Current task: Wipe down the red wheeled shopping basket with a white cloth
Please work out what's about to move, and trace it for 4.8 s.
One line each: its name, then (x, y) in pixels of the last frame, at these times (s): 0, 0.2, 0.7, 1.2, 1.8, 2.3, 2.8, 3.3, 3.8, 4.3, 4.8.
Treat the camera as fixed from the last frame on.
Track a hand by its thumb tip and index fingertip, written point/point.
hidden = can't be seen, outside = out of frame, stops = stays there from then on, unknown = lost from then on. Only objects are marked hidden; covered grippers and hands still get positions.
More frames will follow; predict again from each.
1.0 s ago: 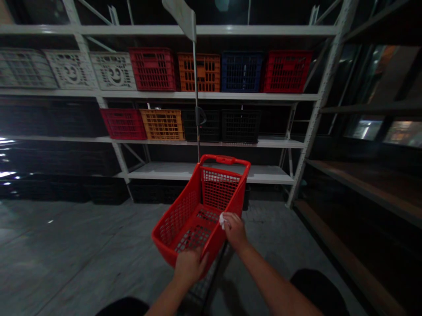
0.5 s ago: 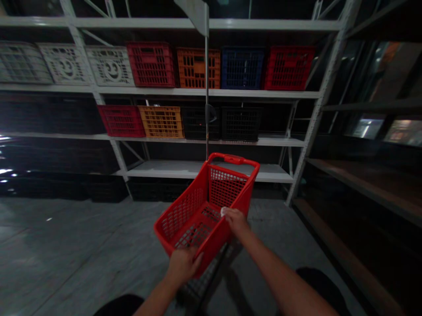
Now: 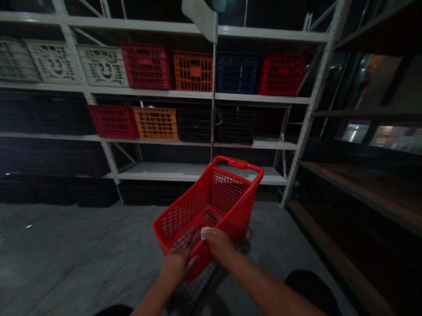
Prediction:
red wheeled shopping basket: (208, 217) (209, 216) (205, 219) (198, 217) (195, 220) (196, 219) (194, 217) stops
white cloth: (206, 233) (231, 205) (223, 211) (210, 215) (256, 190) (259, 193) (237, 210) (242, 210) (244, 214) (244, 212) (257, 195)
left hand: (195, 255)/(189, 256) (193, 252)/(186, 256) (180, 253)/(174, 260) (196, 227)/(191, 228) (189, 227)/(185, 230) (185, 227)/(181, 229) (224, 210)/(218, 215) (225, 209)/(217, 215) (225, 210)/(217, 216) stops
right hand: (208, 239)/(200, 236) (231, 210)/(225, 208) (225, 215)/(217, 213) (211, 221)/(202, 216) (260, 193)/(256, 188) (264, 197)/(257, 191) (243, 215)/(238, 212) (245, 210)/(243, 209) (245, 215)/(244, 213) (243, 213)/(244, 209) (262, 194)/(255, 193)

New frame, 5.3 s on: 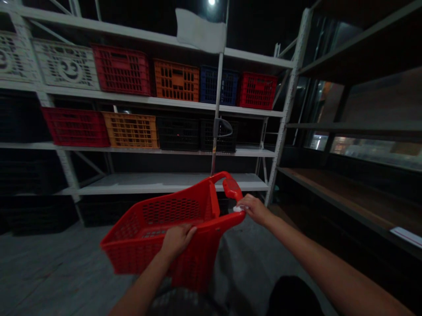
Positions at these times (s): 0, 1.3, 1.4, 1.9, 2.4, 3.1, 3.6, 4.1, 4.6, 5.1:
red wheeled shopping basket: (175, 228) (178, 228) (180, 229) (184, 227) (183, 225) (184, 223) (181, 221) (172, 222) stops
white cloth: (237, 208) (235, 203) (240, 212) (230, 226) (240, 201) (229, 195) (213, 199) (201, 215) (198, 213) (201, 209)
left hand: (197, 227)/(193, 231) (224, 229)/(215, 227) (225, 228)/(216, 226) (218, 219)/(218, 225) (216, 220)/(215, 225) (193, 224)/(194, 233) (216, 227)/(204, 230) (209, 229)/(200, 233) (204, 228)/(195, 232) (209, 230)/(199, 232)
right hand: (243, 207)/(235, 209) (239, 205)/(233, 204) (241, 216)/(236, 213) (231, 232)/(227, 229) (241, 201)/(239, 198) (233, 195)/(229, 191) (217, 199)/(214, 198) (203, 208)/(199, 213) (199, 206)/(198, 210) (203, 205)/(203, 210)

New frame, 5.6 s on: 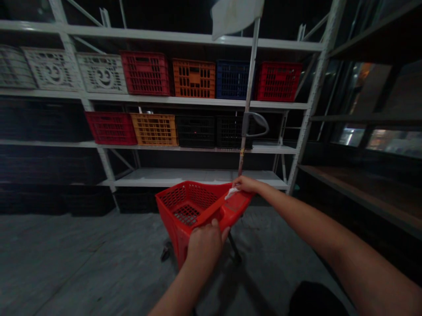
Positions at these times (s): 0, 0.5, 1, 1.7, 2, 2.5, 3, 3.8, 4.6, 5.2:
red wheeled shopping basket: (196, 215) (201, 215) (203, 218) (205, 222) (205, 222) (195, 222) (191, 219) (195, 222) stops
white cloth: (231, 192) (232, 208) (239, 214) (247, 193) (235, 197) (228, 198) (221, 206) (239, 198) (243, 205) (243, 199)
left hand: (225, 228)/(214, 229) (228, 225)/(216, 227) (224, 225)/(214, 226) (210, 227)/(201, 230) (201, 228)/(195, 230) (208, 216)/(203, 204) (207, 217)/(202, 203) (207, 219)/(203, 206) (209, 217)/(205, 205) (211, 217)/(207, 204)
right hand: (237, 189)/(234, 192) (240, 216)/(235, 214) (240, 218)/(239, 215) (249, 194)/(245, 192) (240, 201)/(235, 199) (228, 198)/(227, 198) (219, 206)/(218, 206) (245, 203)/(242, 204) (244, 217)/(238, 206) (246, 208)/(241, 199)

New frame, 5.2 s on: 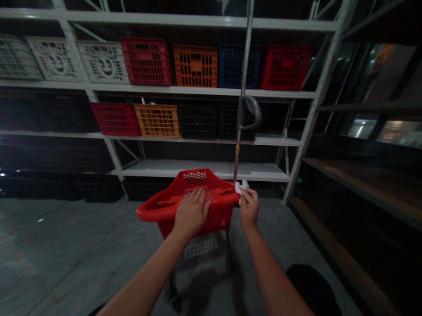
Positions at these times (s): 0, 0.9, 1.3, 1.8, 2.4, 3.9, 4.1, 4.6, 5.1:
red wheeled shopping basket: (194, 205) (194, 207) (194, 208) (195, 208) (189, 211) (207, 216) (207, 216) (206, 217) (204, 218)
white cloth: (241, 188) (232, 193) (242, 190) (239, 195) (232, 202) (203, 211) (205, 205) (175, 191) (176, 192)
left hand: (209, 203)/(206, 191) (207, 203)/(204, 192) (203, 204)/(202, 192) (235, 202)/(227, 205) (220, 213)/(214, 217) (194, 213)/(183, 219) (184, 215)/(174, 221) (171, 214)/(161, 221) (163, 213)/(156, 221)
right hand: (244, 196)/(239, 187) (236, 192)/(233, 195) (244, 187)/(239, 187) (239, 203)/(234, 194) (233, 202)/(229, 198) (205, 216)/(198, 213) (207, 203)/(201, 203) (177, 197)/(175, 199) (176, 200)/(173, 200)

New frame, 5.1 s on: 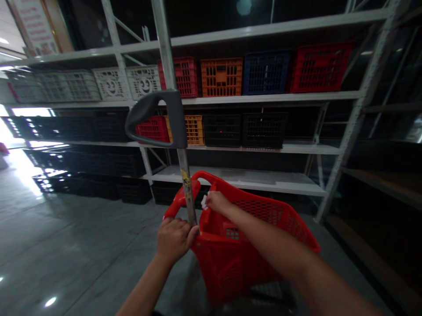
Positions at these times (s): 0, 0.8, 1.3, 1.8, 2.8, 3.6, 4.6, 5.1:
red wheeled shopping basket: (237, 237) (237, 236) (239, 240) (243, 237) (261, 238) (249, 233) stops
white cloth: (205, 203) (206, 204) (206, 206) (212, 211) (227, 224) (278, 235) (222, 223) (313, 241)
left hand: (196, 228)/(188, 234) (196, 230)/(188, 238) (196, 230)/(189, 236) (198, 228)/(190, 235) (216, 217)/(207, 223) (209, 216)/(200, 219) (205, 216)/(197, 221) (205, 217)/(197, 220)

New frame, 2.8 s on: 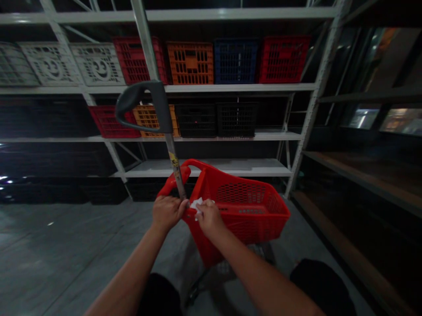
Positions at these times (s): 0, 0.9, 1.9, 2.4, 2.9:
red wheeled shopping basket: (227, 213) (218, 212) stops
white cloth: (198, 206) (244, 210) (194, 207) (271, 211) (236, 238)
left hand: (186, 202)/(178, 208) (179, 202)/(172, 206) (176, 202)/(169, 208) (176, 203)/(169, 207) (203, 234)/(195, 214)
right hand: (200, 215)/(195, 209) (247, 212)/(243, 214) (198, 212)/(192, 212) (276, 215)/(270, 214) (241, 238)/(241, 239)

